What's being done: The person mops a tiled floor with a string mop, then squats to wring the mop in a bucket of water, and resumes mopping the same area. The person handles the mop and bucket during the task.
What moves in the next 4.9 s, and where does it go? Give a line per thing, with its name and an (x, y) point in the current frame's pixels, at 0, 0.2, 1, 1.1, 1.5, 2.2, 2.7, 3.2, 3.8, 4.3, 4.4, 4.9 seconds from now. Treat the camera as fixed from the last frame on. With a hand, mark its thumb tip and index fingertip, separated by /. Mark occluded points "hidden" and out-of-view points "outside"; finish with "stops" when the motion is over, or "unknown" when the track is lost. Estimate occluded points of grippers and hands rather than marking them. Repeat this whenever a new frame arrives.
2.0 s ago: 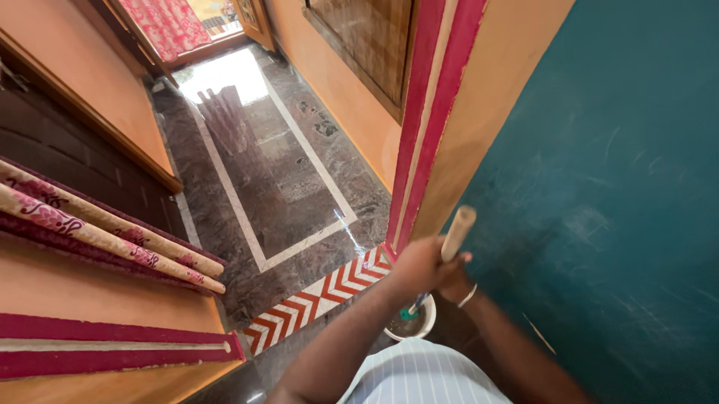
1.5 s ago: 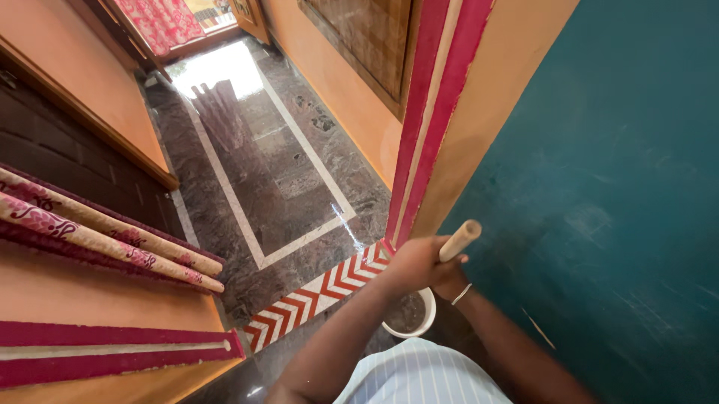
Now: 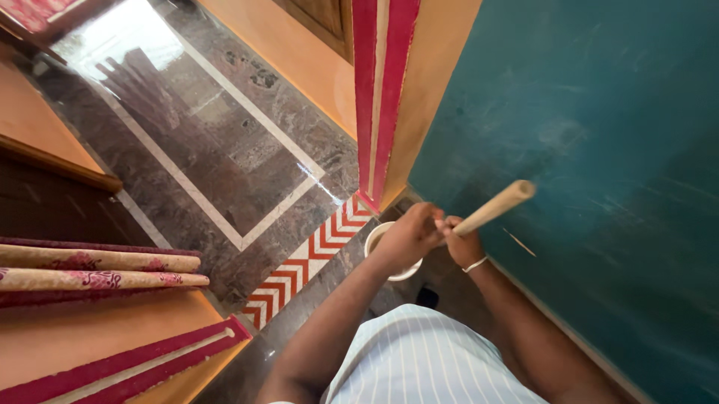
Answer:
string mop with wooden handle: (466, 226) (463, 256) (466, 276) (470, 276) (441, 290) (423, 275) (424, 274) (425, 262) (417, 269) (414, 271) (418, 273) (429, 275)
left hand: (445, 235)/(437, 219) (419, 243)/(410, 233) (440, 278)/(433, 275) (434, 275)/(427, 273) (400, 274)/(398, 273) (396, 248)/(402, 259) (416, 258)/(409, 256) (419, 262)/(418, 259) (409, 256)/(410, 256) (427, 288)/(427, 291) (427, 289)/(428, 292) (378, 250)/(386, 258)
right hand: (437, 227)/(441, 231) (448, 253)/(450, 256) (453, 281)/(453, 269) (451, 278)/(451, 264) (421, 281)/(418, 274) (410, 277)/(410, 273) (424, 257)/(424, 249) (419, 242)/(411, 245) (417, 241)/(411, 249) (414, 239)/(388, 254) (408, 241)/(394, 252) (422, 249)/(407, 257)

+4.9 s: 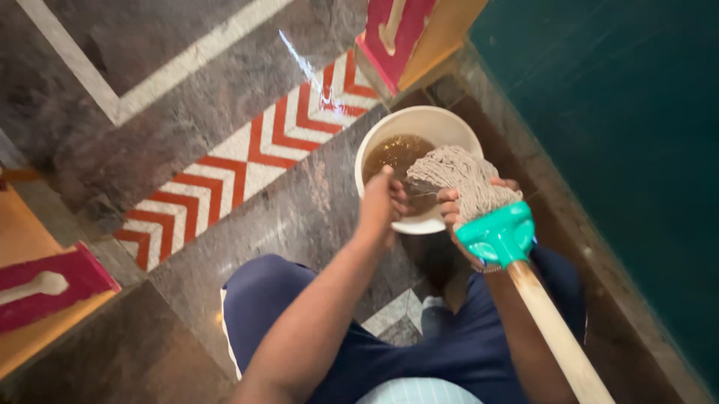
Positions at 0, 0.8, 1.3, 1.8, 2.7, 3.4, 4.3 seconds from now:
string mop with wooden handle: (508, 249) (460, 266) (464, 255) (494, 245) (477, 260) (423, 256) (413, 239)
left hand: (384, 166)/(398, 186) (395, 145)/(406, 156) (407, 151)/(409, 152) (390, 140)/(401, 143) (400, 139)/(428, 143) (415, 150)/(407, 143) (436, 141)/(410, 111)
right hand: (500, 182)/(457, 195) (455, 213)/(415, 231) (459, 201)/(425, 219) (496, 188)/(451, 200) (484, 205)/(424, 202) (405, 213)/(405, 229) (398, 204)/(405, 195)

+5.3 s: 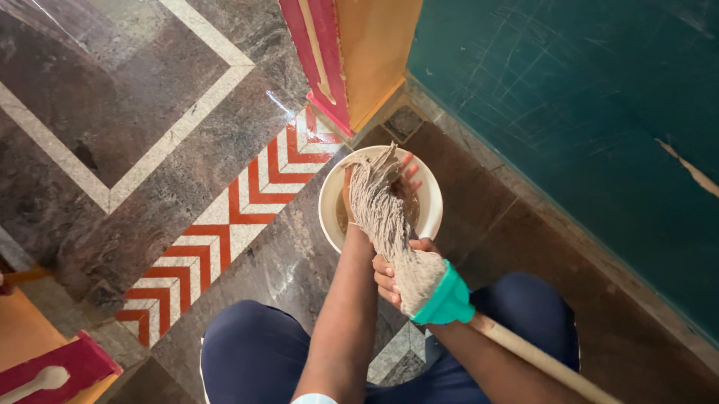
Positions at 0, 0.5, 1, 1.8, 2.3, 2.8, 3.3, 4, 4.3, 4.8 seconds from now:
string mop with wooden handle: (447, 301) (466, 293) (449, 271) (381, 281) (383, 283) (392, 282) (447, 273) (453, 293) (395, 281) (377, 261)
left hand: (345, 168)/(389, 150) (341, 150)/(378, 140) (383, 177)/(384, 174) (393, 173)/(388, 174) (391, 173)/(388, 173) (396, 150)/(390, 151) (345, 180)/(366, 158) (378, 166)/(392, 164) (392, 186)/(392, 167) (397, 168)/(392, 158)
right hand: (416, 239)/(388, 255) (437, 232)/(406, 248) (403, 225)/(375, 241) (355, 235)/(357, 216) (364, 233)/(363, 220) (366, 239)/(364, 251) (416, 208)/(389, 223) (401, 247)/(374, 242) (362, 248)/(358, 214) (356, 215)/(364, 211)

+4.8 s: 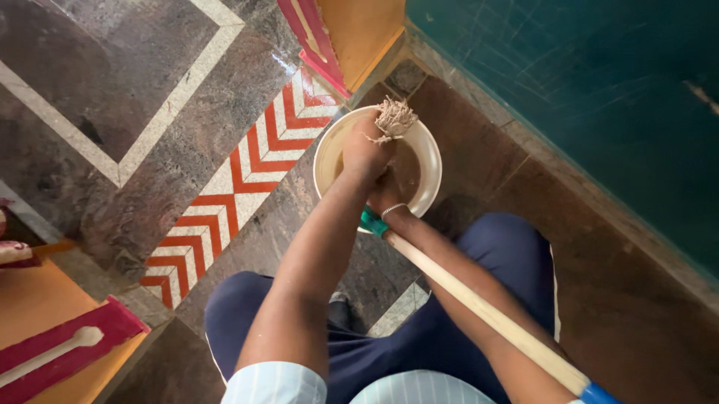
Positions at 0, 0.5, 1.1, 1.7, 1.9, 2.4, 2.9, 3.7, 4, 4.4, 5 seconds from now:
string mop with wooden handle: (379, 227) (379, 224) (419, 229) (434, 201) (429, 195) (412, 218) (375, 227) (418, 213) (418, 224) (412, 236) (390, 225)
left hand: (393, 130)/(389, 119) (379, 119)/(377, 96) (346, 158)/(397, 121) (341, 115)/(361, 107) (331, 113)/(346, 104) (354, 128)/(359, 117) (389, 128)/(393, 105) (310, 108)/(338, 117) (346, 143)/(397, 105) (319, 141)/(339, 84) (388, 143)/(390, 134)
right hand: (358, 180)/(367, 176) (351, 188)/(359, 159) (395, 168)/(363, 186) (376, 207)/(361, 206) (363, 307)/(364, 277) (370, 185)/(351, 183) (352, 187)/(368, 163) (407, 145)/(368, 166) (408, 175)/(380, 191) (428, 175)/(366, 170) (357, 204)/(352, 202)

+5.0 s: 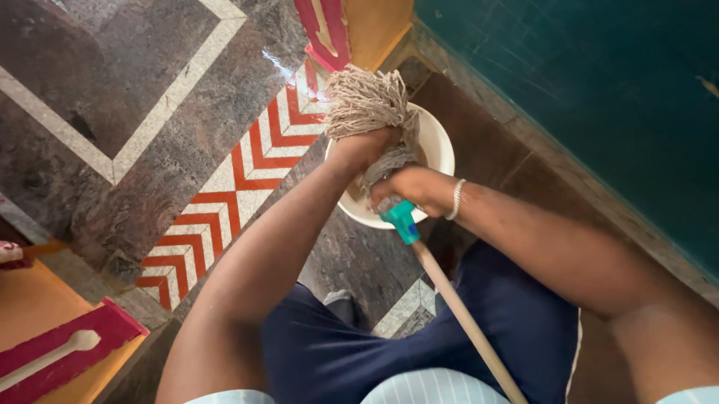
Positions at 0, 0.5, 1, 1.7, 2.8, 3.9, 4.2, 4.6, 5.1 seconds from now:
string mop with wooden handle: (402, 220) (398, 208) (396, 235) (432, 259) (371, 223) (432, 242) (445, 282) (460, 290) (417, 284)
left hand: (397, 138)/(398, 129) (405, 113)/(396, 91) (433, 142)/(404, 114) (386, 170)/(438, 152) (389, 132)/(384, 117) (292, 99)/(335, 110) (402, 163)/(441, 148) (315, 130)/(353, 70) (375, 135)/(375, 136)
right hand: (371, 200)/(365, 197) (372, 188)/(370, 188) (376, 179)/(366, 172) (435, 181)/(366, 166) (348, 174)/(349, 171) (405, 149)/(359, 142) (436, 176)/(371, 158) (438, 183)/(375, 171) (354, 213)/(355, 218)

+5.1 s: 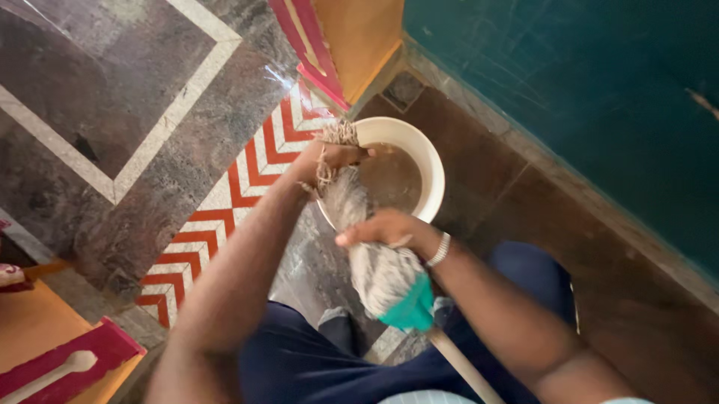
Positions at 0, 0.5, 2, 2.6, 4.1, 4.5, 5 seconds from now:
string mop with wooden handle: (409, 305) (357, 276) (376, 277) (442, 295) (364, 281) (355, 265) (400, 254)
left hand: (365, 153)/(366, 153) (366, 148)/(367, 145) (381, 144)/(373, 153) (267, 100)/(330, 97) (384, 152)/(377, 142) (385, 145)/(380, 140) (347, 83)/(342, 88)
right hand: (344, 232)/(347, 236) (334, 206)/(333, 204) (344, 207)/(340, 197) (395, 187)/(351, 192) (338, 204)/(339, 201) (347, 193)/(345, 191) (379, 202)/(350, 221)

